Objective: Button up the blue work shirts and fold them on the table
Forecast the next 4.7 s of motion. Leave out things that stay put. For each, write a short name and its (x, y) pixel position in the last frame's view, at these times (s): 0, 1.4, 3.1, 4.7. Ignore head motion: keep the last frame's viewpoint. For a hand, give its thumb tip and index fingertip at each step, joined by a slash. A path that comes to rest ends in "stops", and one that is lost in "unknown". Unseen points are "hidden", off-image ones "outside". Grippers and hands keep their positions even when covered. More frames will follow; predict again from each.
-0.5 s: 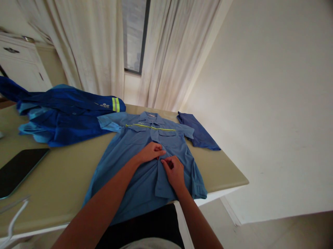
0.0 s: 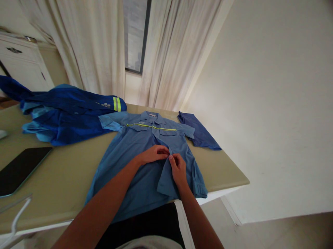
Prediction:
blue short-sleeved work shirt with thin yellow stripe: (158, 149) (155, 155) (153, 153) (151, 153)
left hand: (170, 158)/(168, 156) (156, 172)/(159, 175) (117, 126)/(109, 123) (105, 128)/(108, 124)
right hand: (170, 156)/(169, 159) (158, 185)/(164, 168) (165, 172)/(162, 174) unknown

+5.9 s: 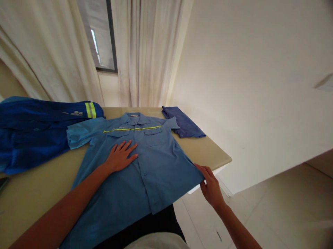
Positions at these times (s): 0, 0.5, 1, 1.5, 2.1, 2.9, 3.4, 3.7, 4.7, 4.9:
blue short-sleeved work shirt with thin yellow stripe: (137, 154) (136, 154) (135, 153) (138, 147) (140, 148) stops
left hand: (137, 154)/(137, 144) (135, 158)/(136, 147) (136, 156)/(136, 145) (139, 146)/(137, 137) (134, 143)/(136, 137) (139, 140)/(140, 138) (138, 136)/(139, 136) (137, 134)/(139, 134) stops
right hand: (202, 180)/(191, 165) (196, 165)/(190, 157) (136, 132)/(139, 125) (142, 124)/(142, 121) (142, 140)/(140, 139) (145, 136)/(145, 133) (140, 134)/(140, 132) (140, 133)/(141, 134) (140, 133)/(140, 135) (141, 130)/(141, 136)

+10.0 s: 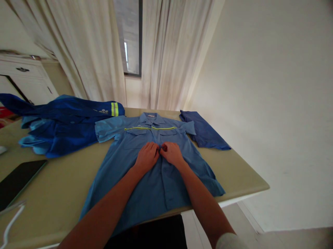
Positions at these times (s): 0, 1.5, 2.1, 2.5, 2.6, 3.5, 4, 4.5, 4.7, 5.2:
left hand: (157, 152)/(158, 151) (156, 150)/(157, 151) (155, 151)/(157, 151) (155, 150)/(156, 151) (155, 150)/(156, 150) (154, 149)/(156, 148) (155, 148)/(155, 145) (155, 149)/(157, 147) (153, 150)/(155, 144) (156, 148)/(156, 148)

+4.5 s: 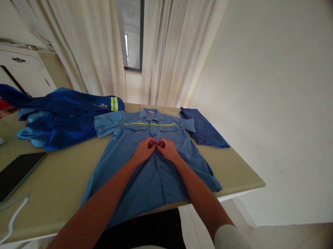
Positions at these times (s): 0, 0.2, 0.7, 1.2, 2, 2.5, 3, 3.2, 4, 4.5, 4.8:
left hand: (154, 145)/(156, 143) (153, 146)/(155, 140) (155, 144)/(155, 144) (154, 146)/(156, 146) (155, 144)/(154, 142) (155, 144)/(153, 141) (155, 145)/(155, 142) (155, 145)/(155, 142) (156, 143)/(154, 147) (155, 168)/(157, 166) (158, 168)/(160, 169)
right hand: (157, 146)/(156, 145) (157, 146)/(157, 145) (158, 143)/(158, 144) (159, 144)/(158, 145) (157, 145)/(156, 144) (157, 144)/(155, 144) (157, 143)/(156, 144) (157, 143)/(156, 143) (163, 136)/(164, 140) (165, 168)/(163, 167) (163, 168)/(162, 169)

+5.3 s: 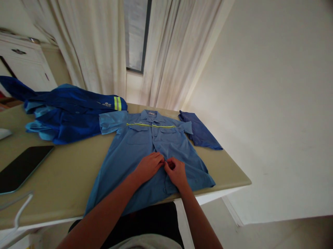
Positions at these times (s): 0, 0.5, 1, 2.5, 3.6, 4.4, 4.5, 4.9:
left hand: (162, 163)/(163, 165) (163, 163)/(163, 165) (161, 163)/(162, 164) (160, 165)/(159, 159) (164, 164)/(160, 160) (162, 169)/(162, 171) (159, 192)/(163, 181) (148, 205)/(160, 199)
right hand: (165, 163)/(165, 165) (166, 162)/(164, 165) (165, 164)/(163, 164) (163, 166)/(161, 167) (165, 162)/(165, 164) (177, 175)/(177, 164) (187, 193)/(187, 172) (207, 194)/(197, 183)

